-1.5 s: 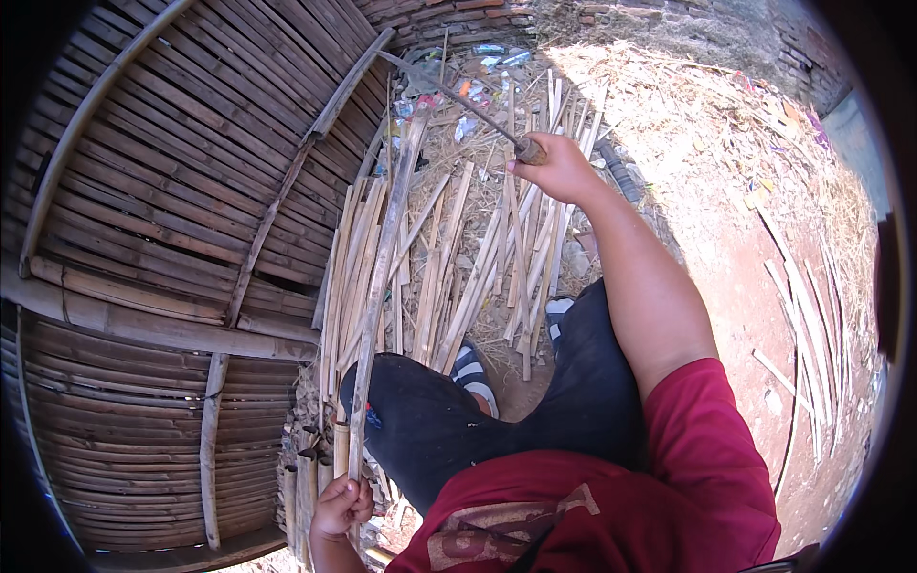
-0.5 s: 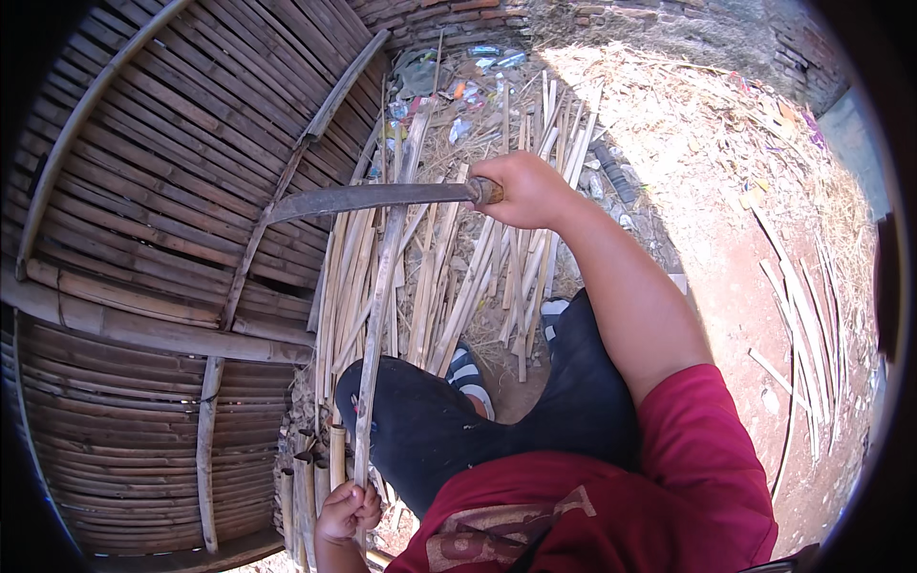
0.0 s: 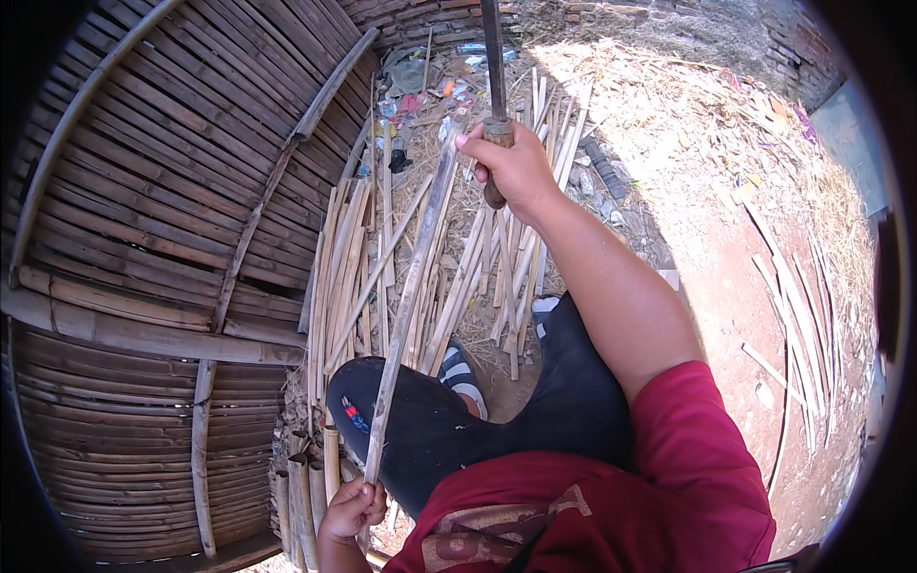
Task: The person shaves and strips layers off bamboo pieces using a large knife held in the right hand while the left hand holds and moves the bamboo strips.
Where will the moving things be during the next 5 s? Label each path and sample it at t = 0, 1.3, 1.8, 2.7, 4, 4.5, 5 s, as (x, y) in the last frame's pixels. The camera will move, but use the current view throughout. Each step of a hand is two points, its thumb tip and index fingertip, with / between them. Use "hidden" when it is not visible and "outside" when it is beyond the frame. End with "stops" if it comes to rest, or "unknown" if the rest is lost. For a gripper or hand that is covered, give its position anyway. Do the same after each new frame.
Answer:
large knife with wooden handle: (496, 83) (518, 82) (529, 74) (451, 95) (441, 111) (454, 100) (425, 146)
grey-mottled bamboo strip: (410, 294) (414, 278) (396, 273) (356, 270) (352, 248) (368, 241) (362, 240)
left hand: (363, 485)/(374, 504) (369, 478)/(379, 494) (360, 470)/(376, 485) (339, 480)/(359, 496) (349, 451)/(354, 447) (339, 422)/(339, 436) (366, 433)/(340, 438)
right hand: (458, 142)/(473, 144) (474, 139)/(491, 132) (476, 124)/(491, 128) (490, 142)/(495, 135) (492, 179)/(490, 162) (498, 163)/(499, 147) (494, 186)/(494, 171)

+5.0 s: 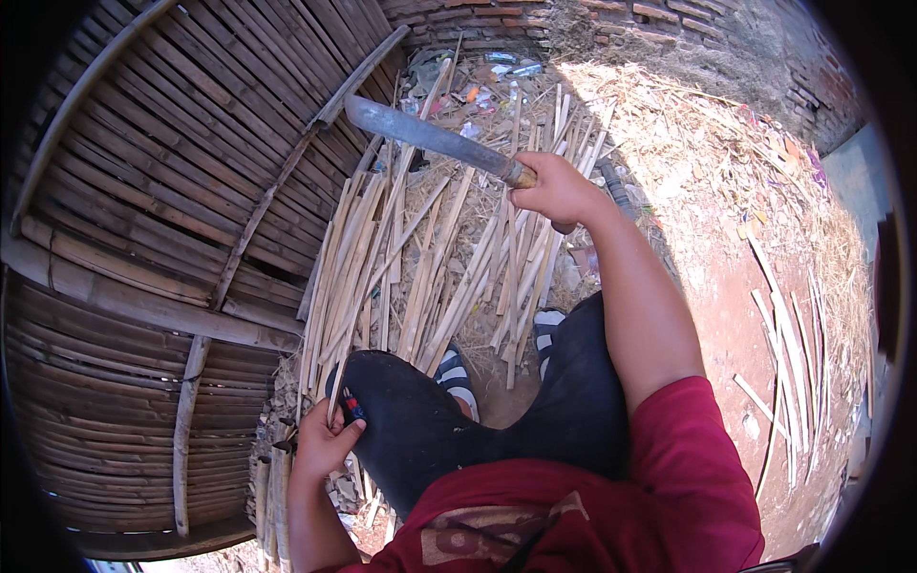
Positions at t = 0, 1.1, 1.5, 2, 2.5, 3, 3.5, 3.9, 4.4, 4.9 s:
large knife with wooden handle: (456, 148) (405, 190) (400, 208) (419, 157) (399, 201) (380, 259) (416, 166) (552, 101) (641, 91) (636, 104)
grey-mottled bamboo strip: (380, 232) (384, 185) (413, 203) (393, 199) (408, 213) (420, 205) (412, 210) (392, 186) hidden hidden
left hand: (362, 426)/(335, 429) (361, 350)/(338, 358) (383, 362)/(357, 369) (395, 368)/(369, 375) (389, 360)/(360, 367) (399, 359)/(369, 364) (403, 367)/(373, 373) (374, 338)/(351, 345) (476, 180)/(432, 161) (371, 336)/(355, 333)
right hand: (519, 195)/(520, 181) (489, 212)/(489, 184) (479, 231)/(479, 211) (485, 222)/(482, 202) (478, 240)/(466, 219) (466, 262)/(458, 248) (479, 221)/(476, 207) (550, 153)/(554, 146) (611, 127)/(613, 130) (609, 137)/(609, 139)

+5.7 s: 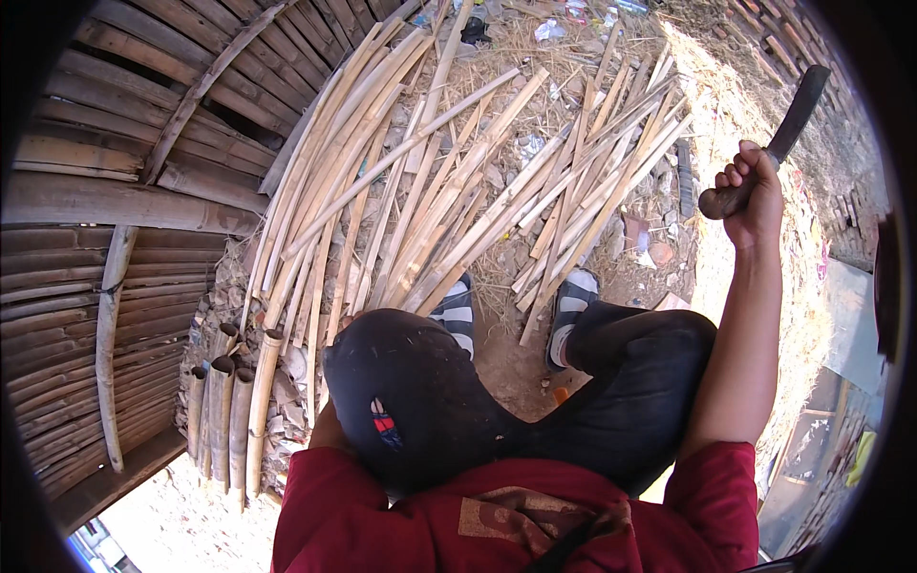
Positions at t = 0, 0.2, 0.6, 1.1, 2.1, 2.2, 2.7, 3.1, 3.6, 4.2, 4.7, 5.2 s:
large knife with wooden handle: (781, 143) (775, 138) (778, 140) (744, 80) (573, 116) (560, 126) (605, 79) (680, 77) (594, 112) (527, 147) (614, 64) (612, 66)
pale flat bamboo strip: hidden (354, 227) (354, 214) (252, 133) (668, 78) (684, 87) (651, 95) (638, 111) (661, 80) (672, 90) (655, 84) (659, 99)
left hand: (375, 306)/(359, 306) (373, 307)/(357, 306) (356, 318)/(342, 315) (240, 316)/(232, 333) (557, 205)/(512, 190) (565, 207)/(523, 190) (538, 213)/(495, 205) (525, 220)/(479, 206) (535, 230)/(489, 222) (552, 226)/(507, 206) (544, 215)/(502, 203) (544, 234)/(497, 221)
right hand: (745, 145)/(744, 146) (739, 142)/(737, 143) (741, 149)/(738, 146) (712, 150)/(711, 148) (661, 198)/(671, 184) (657, 192)/(665, 175) (664, 187)/(665, 166) (691, 171)/(693, 151) (661, 201)/(686, 192) (644, 196)/(652, 178) (668, 174)/(671, 159) (667, 177)/(675, 165)

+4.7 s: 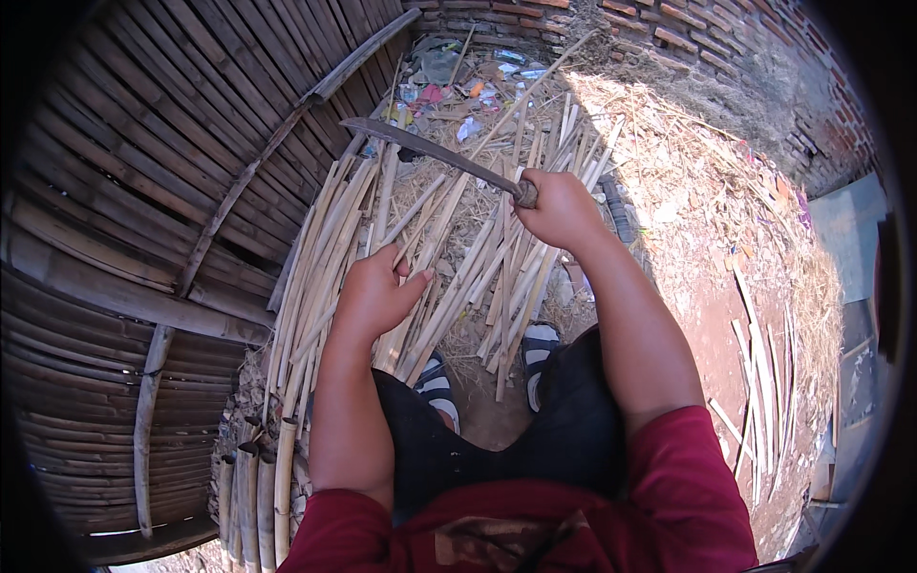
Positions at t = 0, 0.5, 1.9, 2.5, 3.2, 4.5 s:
large knife with wooden handle: (447, 156) (446, 158) (413, 212) (458, 138) (459, 164) (434, 204)
pale flat bamboo strip: (477, 155) (485, 163) (453, 149) (479, 174) (461, 147) (476, 157)
left hand: (427, 278)/(399, 279) (431, 291)/(399, 291) (411, 284)/(383, 292) (423, 296)/(394, 295) (407, 255)/(381, 260) (415, 267)/(389, 272)
right hand: (518, 213)/(521, 200) (519, 215)/(527, 203) (504, 221)/(518, 204) (533, 202)/(537, 184) (536, 212)/(539, 196) (520, 228)/(521, 215)

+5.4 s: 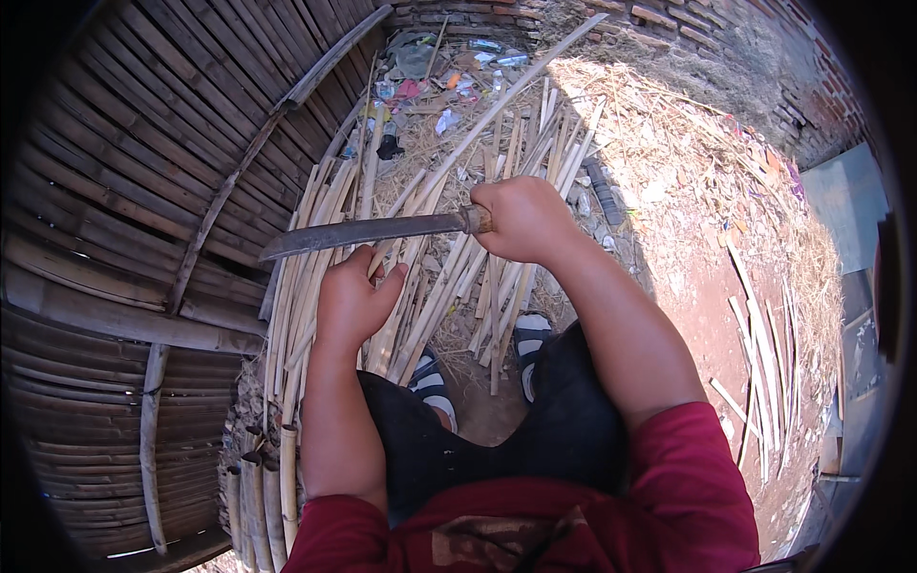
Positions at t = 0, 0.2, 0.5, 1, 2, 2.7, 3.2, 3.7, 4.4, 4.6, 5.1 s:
large knife with wooden handle: (384, 229) (427, 188) (445, 135) (426, 157) (468, 132) (430, 171) (448, 129) (512, 117) (504, 83) (529, 86) (400, 196)
pale flat bamboo strip: (461, 148) (459, 143) (453, 148) (440, 146) (462, 154) (465, 153) (461, 162) (469, 168) (483, 170) (483, 177) (422, 144)
left hand: (401, 266)/(376, 270) (399, 267)/(373, 273) (402, 268)/(377, 274) (395, 271)/(370, 278) (404, 281)/(377, 290) (399, 278)/(376, 291) (410, 294)/(386, 301) (409, 290)/(386, 303) (394, 272)/(389, 290) (407, 278)/(384, 276) (375, 254)/(354, 267)
right hand: (489, 221)/(494, 208) (509, 209)/(511, 197) (514, 196)/(519, 184) (507, 202)/(512, 190) (535, 184)/(538, 173) (536, 183)/(540, 172) (526, 185)/(531, 176) (546, 179)/(554, 171) (495, 180)/(494, 173) (498, 175)/(494, 168) (481, 223)/(494, 200)

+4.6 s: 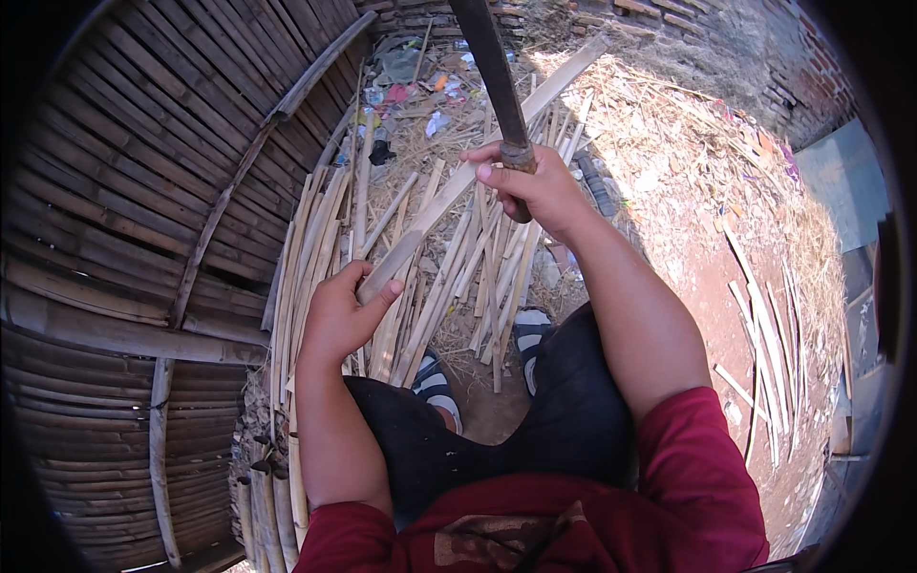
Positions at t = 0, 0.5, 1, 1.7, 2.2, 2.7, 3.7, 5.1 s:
large knife with wooden handle: (499, 83) (382, 202) (393, 200) (403, 164) (371, 218) (456, 141) (459, 111) (360, 275)
pale flat bamboo strip: (461, 178) (401, 150) (405, 193) (404, 192) (411, 183) (409, 213) (382, 174) (364, 259)
left hand: (396, 282)/(373, 283) (363, 261)/(344, 276) (373, 259)/(355, 271) (372, 258)/(354, 268) (363, 261)/(349, 268) (365, 270)/(351, 272) (330, 262)/(313, 268) (382, 417)/(361, 437)
right hand: (474, 174)/(472, 167) (464, 223)/(476, 199) (474, 214)/(489, 197) (485, 213)/(485, 193) (475, 216)/(473, 198) (505, 193)/(507, 177) (519, 173)/(526, 164) (453, 278)/(448, 258)

